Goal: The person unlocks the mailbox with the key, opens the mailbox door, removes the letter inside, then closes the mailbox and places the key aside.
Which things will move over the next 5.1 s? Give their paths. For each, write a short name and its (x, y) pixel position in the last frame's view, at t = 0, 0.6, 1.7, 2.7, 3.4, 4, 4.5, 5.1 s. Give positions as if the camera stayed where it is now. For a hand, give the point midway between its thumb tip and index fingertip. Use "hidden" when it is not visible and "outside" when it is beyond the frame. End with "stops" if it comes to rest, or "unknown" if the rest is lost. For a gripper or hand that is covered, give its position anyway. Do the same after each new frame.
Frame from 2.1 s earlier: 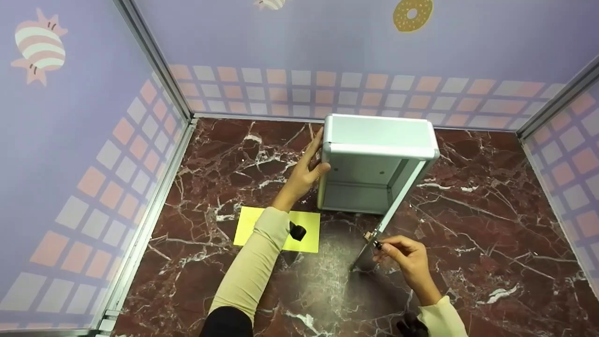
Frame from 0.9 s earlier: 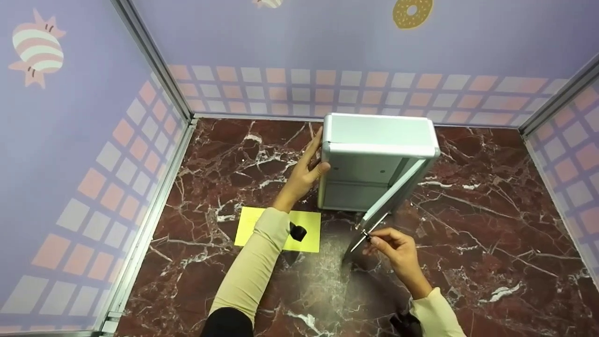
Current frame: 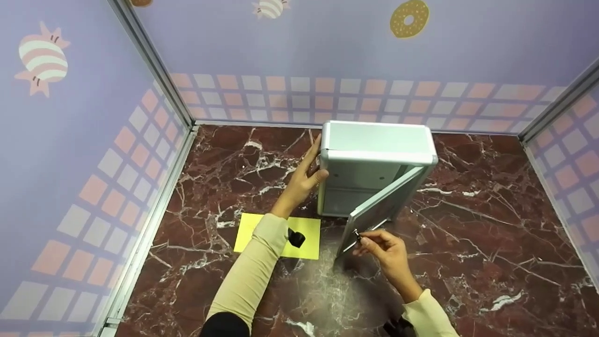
silver mailbox door: (379, 214) (374, 210) (370, 199) (370, 193) stops
small key with black head: (358, 238) (352, 229) (342, 213) (338, 204) (338, 199) stops
right hand: (358, 235) (351, 228) (341, 213) (336, 201) (335, 197) stops

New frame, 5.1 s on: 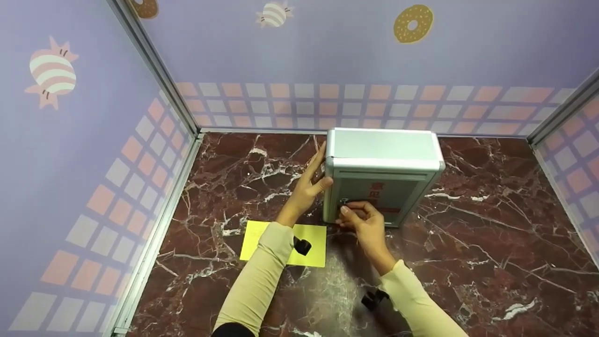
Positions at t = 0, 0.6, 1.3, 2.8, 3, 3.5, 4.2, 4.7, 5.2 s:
small key with black head: (343, 204) (344, 204) (344, 205) (344, 205) (344, 207) (342, 212) (328, 238) (315, 259) (309, 272)
right hand: (340, 203) (340, 203) (339, 203) (341, 203) (341, 204) (339, 210) (326, 237) (315, 255) (309, 268)

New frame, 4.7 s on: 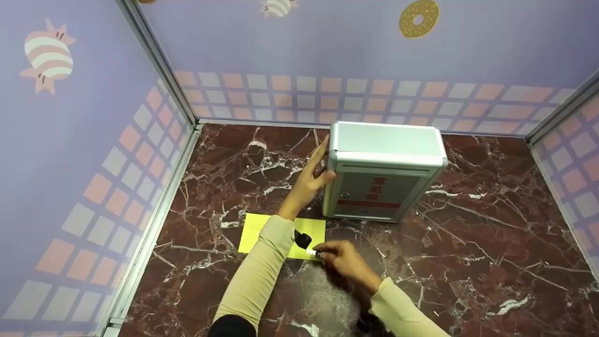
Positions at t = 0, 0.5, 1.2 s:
small key with black head: (314, 253) (308, 265) hidden
right hand: (314, 249) (307, 262) unknown

